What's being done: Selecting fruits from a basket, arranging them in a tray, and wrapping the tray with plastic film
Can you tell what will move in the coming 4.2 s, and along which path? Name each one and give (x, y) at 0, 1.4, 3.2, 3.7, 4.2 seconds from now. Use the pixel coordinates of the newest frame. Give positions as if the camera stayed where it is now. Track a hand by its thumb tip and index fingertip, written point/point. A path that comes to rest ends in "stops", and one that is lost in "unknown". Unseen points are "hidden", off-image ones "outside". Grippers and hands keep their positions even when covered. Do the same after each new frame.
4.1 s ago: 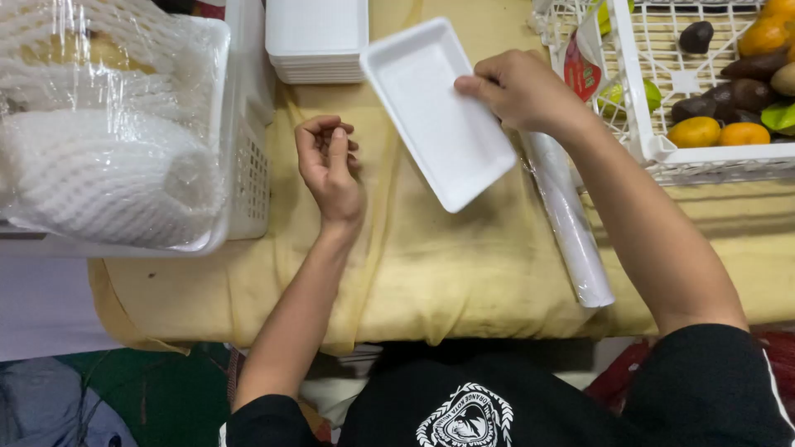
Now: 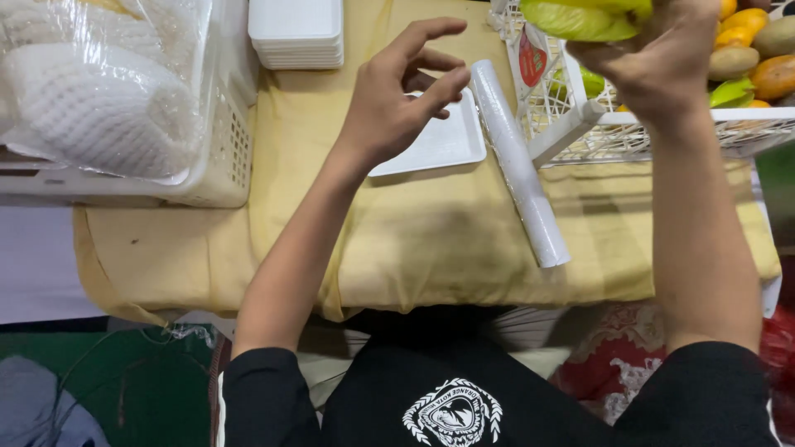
green starfruit: (584, 15) (384, 133) (390, 117) (394, 119) (390, 135)
orange with brown patches: hidden hidden (695, 26) (654, 31) (568, 40)
left hand: (465, 74)/(462, 32) (373, 124)/(369, 123) (414, 148)/(418, 129) (424, 146)/(428, 122) (470, 55)/(472, 19)
right hand: (562, 34)/outside (399, 140)/(394, 123) (682, 39)/(712, 33) (711, 14)/(722, 20) (541, 67)/(571, 56)

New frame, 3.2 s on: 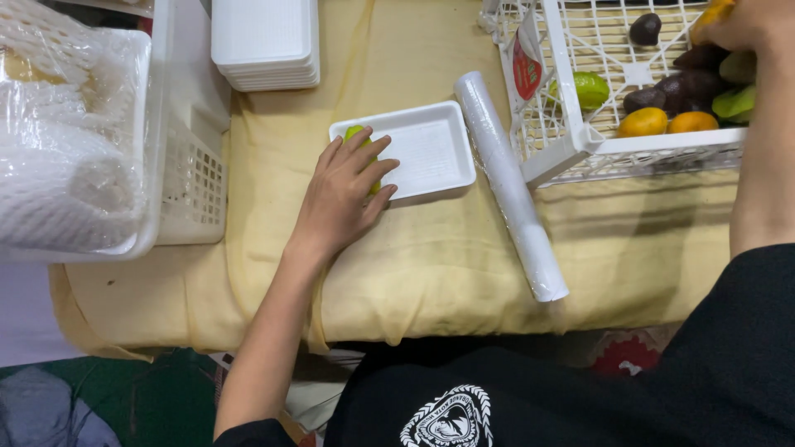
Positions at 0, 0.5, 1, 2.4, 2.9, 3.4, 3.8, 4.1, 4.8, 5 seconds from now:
green starfruit: (361, 155) (364, 161) (355, 180) stops
orange with brown patches: (714, 17) (662, 38) (550, 81) (398, 132) (394, 132) (387, 138) stops
bright orange: hidden hidden hidden hidden hidden hidden hidden (647, 15) (450, 104) (433, 124)
left hand: (390, 186)/(393, 167) (399, 187)/(401, 163) (428, 116)/(431, 72) (404, 156)/(402, 108) (397, 163)/(401, 106) (393, 160)/(394, 113) (392, 167)/(392, 114) (461, 116)/(452, 53) (442, 128)/(440, 78) (424, 147)/(423, 107)
right hand: (698, 32)/(734, 25) (731, 8)/(744, 14) (520, 110)/(554, 96) unknown

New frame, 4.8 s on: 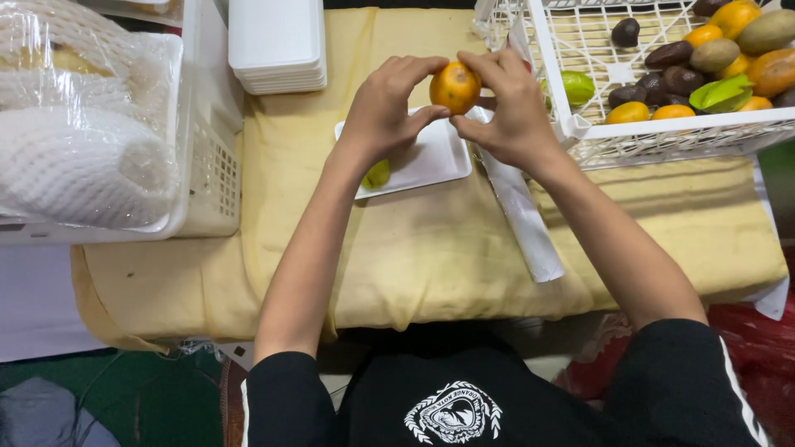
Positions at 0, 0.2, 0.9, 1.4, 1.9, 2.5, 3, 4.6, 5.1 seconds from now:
bright orange: (455, 88) (438, 111) (436, 123) stops
dark brown snake fruit: (652, 87) (652, 87) (652, 87) (652, 87) (652, 86) (652, 84) (667, 38) (401, 166) (396, 168)
left hand: (448, 111)/(445, 65) (430, 132)/(429, 95) (435, 143)/(440, 95) (424, 134)/(432, 128) (426, 132)/(438, 122) (429, 133)/(442, 120) (429, 133)/(438, 123) (401, 156)/(407, 115) (402, 170)/(410, 140)
right hand: (454, 113)/(458, 55) (442, 136)/(440, 84) (435, 145)/(446, 91) (611, 80)/(618, 60) (609, 128)/(632, 111) (669, 96)/(632, 79) (669, 53)/(696, 34) unknown

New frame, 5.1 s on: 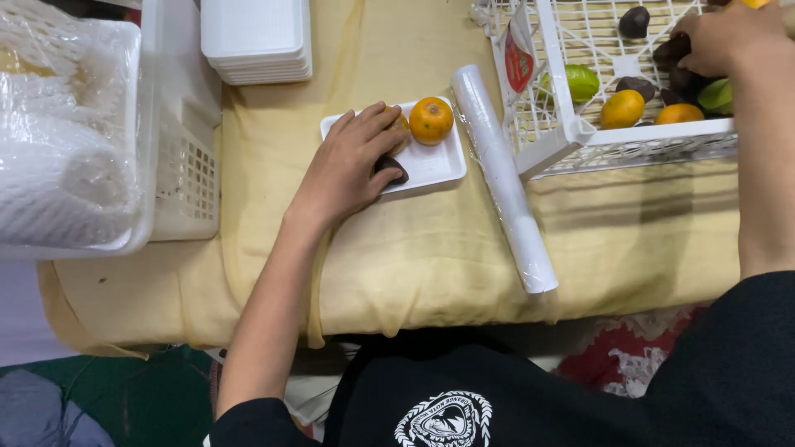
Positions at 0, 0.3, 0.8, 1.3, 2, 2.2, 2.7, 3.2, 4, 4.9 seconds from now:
long dark brown snake fruit: (674, 48) (680, 15) (487, 139) (430, 158) (421, 179) stops
roll of plastic film: (503, 179) (503, 179) (503, 179) (503, 179) (504, 178) (504, 181) (519, 159) (522, 147) (508, 162) (488, 158)
left hand: (396, 172)/(405, 140) (400, 167)/(402, 149) (400, 177)/(396, 150) (408, 166)/(412, 152) (412, 195)/(429, 92) (395, 206)/(425, 103) (468, 114)/(476, 121) (481, 121)/(485, 134) (453, 96)/(466, 110) (425, 104)/(429, 120)
right hand: (686, 62)/(682, 36) (721, 42)/(712, 28) (489, 142)/(490, 118) (415, 164)/(432, 160) (512, 201)/(519, 177) (511, 202)/(512, 185) (540, 214)/(532, 195) (524, 211)/(535, 189) (506, 225)/(540, 181) (481, 225)/(505, 192)

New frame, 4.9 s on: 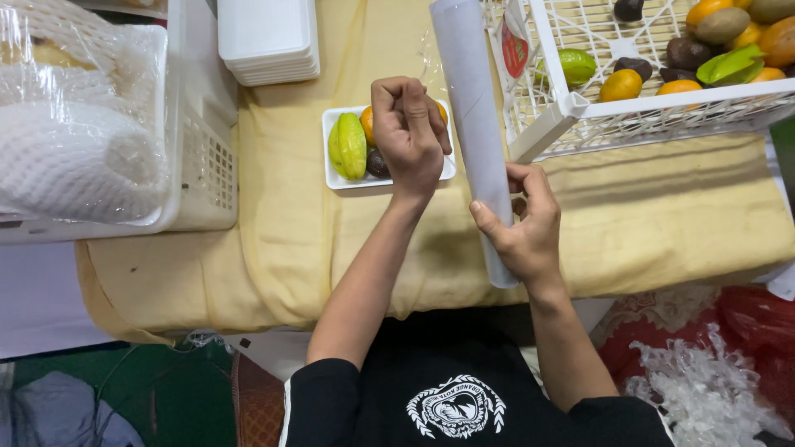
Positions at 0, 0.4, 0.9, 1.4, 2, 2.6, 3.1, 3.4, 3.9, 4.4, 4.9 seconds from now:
roll of plastic film: (479, 139) (517, 116) (528, 116) (523, 104) (517, 100) (518, 95) (511, 96) (521, 96) (517, 89) (506, 90) (502, 97)
left hand: (412, 85)/(418, 101) (442, 122)/(464, 114) (497, 152)/(494, 144) (494, 140)/(490, 131) (457, 137)/(465, 143) (446, 147)/(460, 131) (479, 170)/(481, 176) (476, 161)/(476, 155) (478, 154)/(481, 158) (449, 160)/(455, 164) (487, 171)/(478, 163)
right hand: (475, 203)/(497, 171) (520, 158)/(517, 133) (550, 140)/(502, 118) (525, 146)/(514, 143) (501, 145)/(524, 114) (516, 120)/(535, 74) (514, 127)/(524, 73) (531, 120)/(529, 75) (513, 129)/(528, 73) (492, 126)/(524, 72) (496, 122)/(525, 65)

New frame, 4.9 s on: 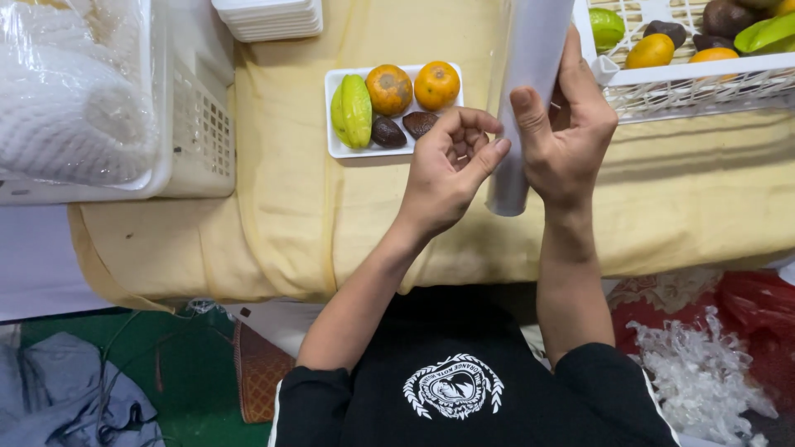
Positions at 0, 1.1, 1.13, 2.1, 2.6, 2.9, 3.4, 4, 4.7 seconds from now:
roll of plastic film: (529, 60) (553, 30) (554, 27) (562, 36) (525, 54) (525, 55) (516, 81) (521, 71) (520, 56)
left hand: (506, 144)/(497, 134) (509, 138)/(493, 140) (508, 135)/(492, 137) (510, 125)/(500, 129) (486, 37)/(493, 56) (459, 41)/(457, 57) outside outside outside/(429, 16)
right hand: (522, 88)/(558, 22) (538, 60)/outside (538, 58)/outside (547, 41)/outside (522, 63)/(528, 12) (511, 83)/(534, 34) (510, 115)/(501, 92) (504, 114)/(517, 72) (503, 99)/(550, 35)

